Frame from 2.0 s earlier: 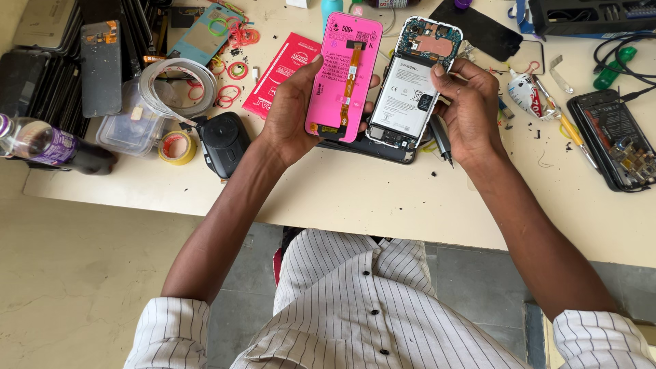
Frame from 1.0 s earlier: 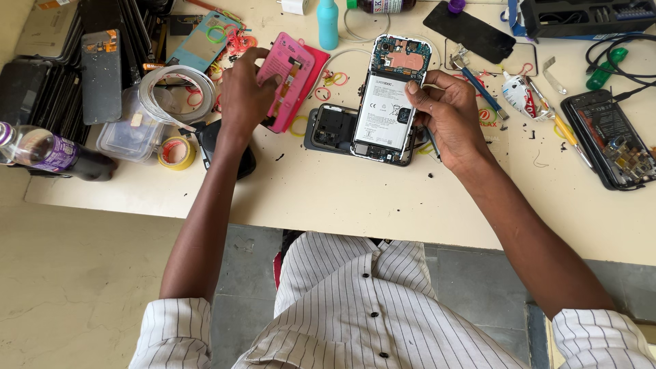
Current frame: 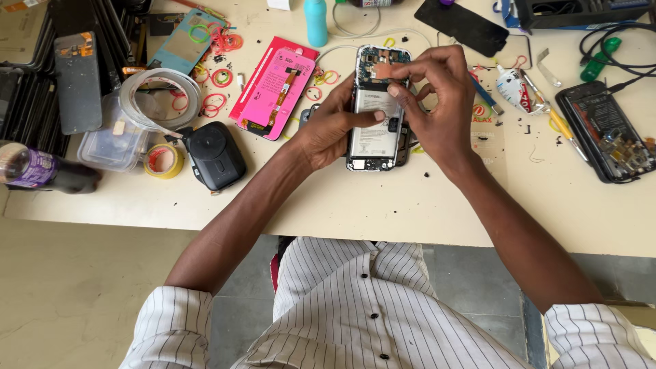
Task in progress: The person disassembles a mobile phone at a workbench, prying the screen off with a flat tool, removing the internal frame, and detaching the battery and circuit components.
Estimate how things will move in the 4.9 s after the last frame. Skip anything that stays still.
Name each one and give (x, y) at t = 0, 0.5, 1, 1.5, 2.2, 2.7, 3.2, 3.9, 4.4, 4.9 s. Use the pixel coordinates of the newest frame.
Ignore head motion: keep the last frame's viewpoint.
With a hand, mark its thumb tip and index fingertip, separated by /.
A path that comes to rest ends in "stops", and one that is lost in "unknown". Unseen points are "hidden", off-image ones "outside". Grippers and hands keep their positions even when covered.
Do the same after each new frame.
opened phone with battery and circuit board: (378, 109) (378, 112) (376, 114) (374, 117) (373, 122) (373, 117) (371, 112) (359, 106) (350, 102) (348, 100)
left hand: (382, 118)/(384, 74) (383, 127)/(386, 76) (381, 131)/(382, 79) (380, 133)/(385, 82) (382, 132)/(387, 91) (379, 128)/(380, 85) (376, 121)/(376, 82) (374, 119)/(354, 71) (373, 94)/(352, 74) (364, 92)/(352, 77)
right hand: (389, 84)/(399, 75) (390, 90)/(392, 84) (391, 92)/(394, 87) (391, 95)/(392, 89) (391, 101)/(396, 95) (393, 95)/(392, 79) (385, 101)/(388, 92) (379, 116)/(384, 97) (436, 77)/(419, 64) (406, 106)/(409, 96)

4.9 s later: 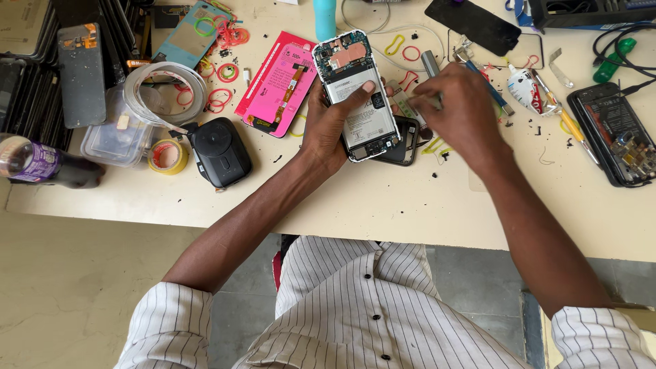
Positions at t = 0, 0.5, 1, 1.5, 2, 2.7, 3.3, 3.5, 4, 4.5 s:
flat metal pry tool with white-green label: (410, 113) (433, 90) (426, 89) (429, 80) (458, 66) (450, 90) (423, 93) (427, 91) (420, 90) (416, 81)
left hand: (373, 88)/(361, 72) (355, 77)/(381, 76) (357, 78)/(389, 83) (354, 78)/(386, 80) (352, 79)/(389, 80) (352, 79)/(388, 81) (369, 82)/(393, 83) (370, 83)/(389, 79) (376, 95)/(380, 83) (370, 90)/(376, 78)
right hand: (414, 103)/(418, 92) (435, 79)/(421, 73) (434, 92)/(442, 80) (419, 90)/(411, 74) (431, 75)/(436, 71) (441, 80)/(420, 72) (408, 99)/(429, 84) (418, 93)/(423, 94) (456, 63)/(465, 47) (472, 72)/(485, 56)

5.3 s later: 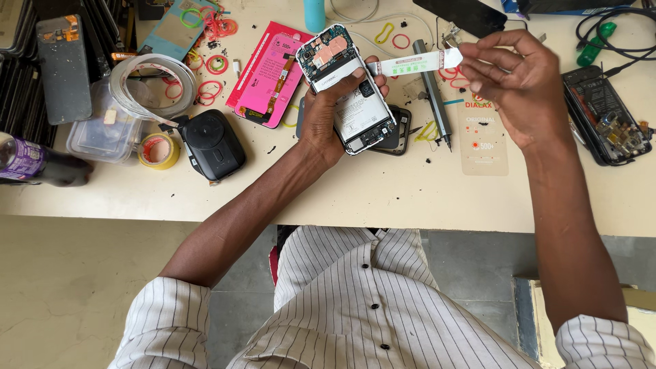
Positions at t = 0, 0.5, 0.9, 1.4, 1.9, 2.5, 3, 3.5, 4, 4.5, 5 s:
clear plastic film with red Dialax print: (483, 131) (483, 131) (483, 131) (483, 131) (474, 132) (484, 115) (476, 105) (479, 105) (476, 104) stops
right hand: (469, 79)/(483, 49) (494, 67)/(494, 59) (483, 84)/(500, 57) (499, 104)/(475, 75) (476, 112)/(484, 90) (505, 73)/(521, 52) (505, 72)/(519, 67) (537, 70)/(542, 67) (499, 75)/(506, 72) (472, 79)/(478, 67) (481, 92)/(500, 69)

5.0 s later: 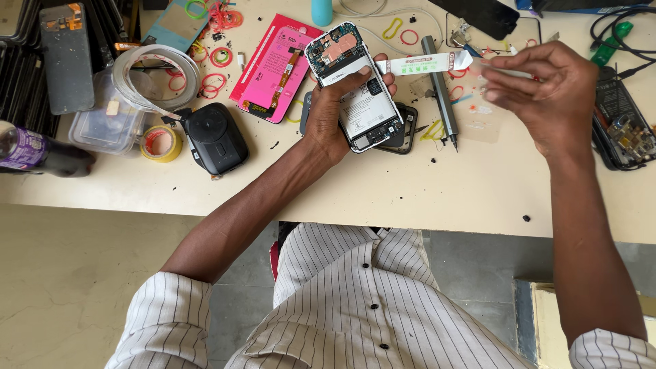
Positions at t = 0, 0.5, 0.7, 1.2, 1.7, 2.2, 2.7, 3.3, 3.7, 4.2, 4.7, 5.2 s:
flat metal pry tool with white-green label: (422, 64) (425, 65) (429, 66) (427, 66) (427, 66) (426, 66) (424, 68) (429, 64) (466, 30) (453, 58) (453, 37) (455, 45)
clear plastic film with red Dialax print: (484, 103) (488, 100) (494, 100) (500, 127) (473, 146) stops
left hand: (371, 74)/(380, 61) (373, 74)/(383, 62) (377, 73)/(386, 63) (374, 74)/(385, 62) (373, 74)/(384, 61) (373, 75)/(382, 62) (373, 76)/(383, 64) (373, 73)/(386, 57) (373, 69)/(382, 54) (382, 82)/(381, 58) (386, 82)/(382, 55) (387, 88)/(385, 60)
right hand: (492, 89)/(513, 66) (564, 86)/(569, 47) (501, 134)/(495, 83) (484, 161)/(475, 125) (571, 108)/(569, 83) (581, 135)/(588, 127) (559, 111)/(570, 103) (427, 100)/(429, 70) (446, 40)/(437, 40) (444, 56)/(429, 53) (433, 55)/(433, 43) (414, 70)/(428, 49)

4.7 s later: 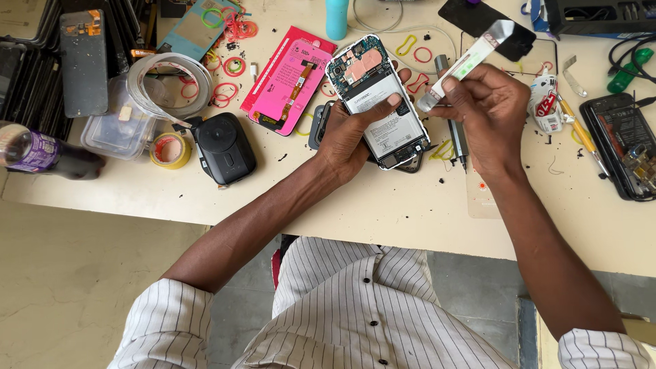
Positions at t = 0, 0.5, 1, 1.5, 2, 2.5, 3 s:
flat metal pry tool with white-green label: (467, 64) (469, 72) (461, 89) (446, 98) (462, 100) (470, 91) (470, 88)
left hand: (398, 104)/(395, 77) (399, 110)/(398, 82) (411, 121)/(409, 87) (411, 123)/(407, 84) (415, 122)/(412, 86) (414, 123)/(409, 90) (378, 94)/(394, 92)
right hand: (446, 80)/(446, 68) (427, 93)/(442, 74) (423, 96)/(432, 82) (414, 102)/(426, 92) (421, 108)/(432, 101) (423, 112)/(425, 101) (424, 106)/(423, 98)

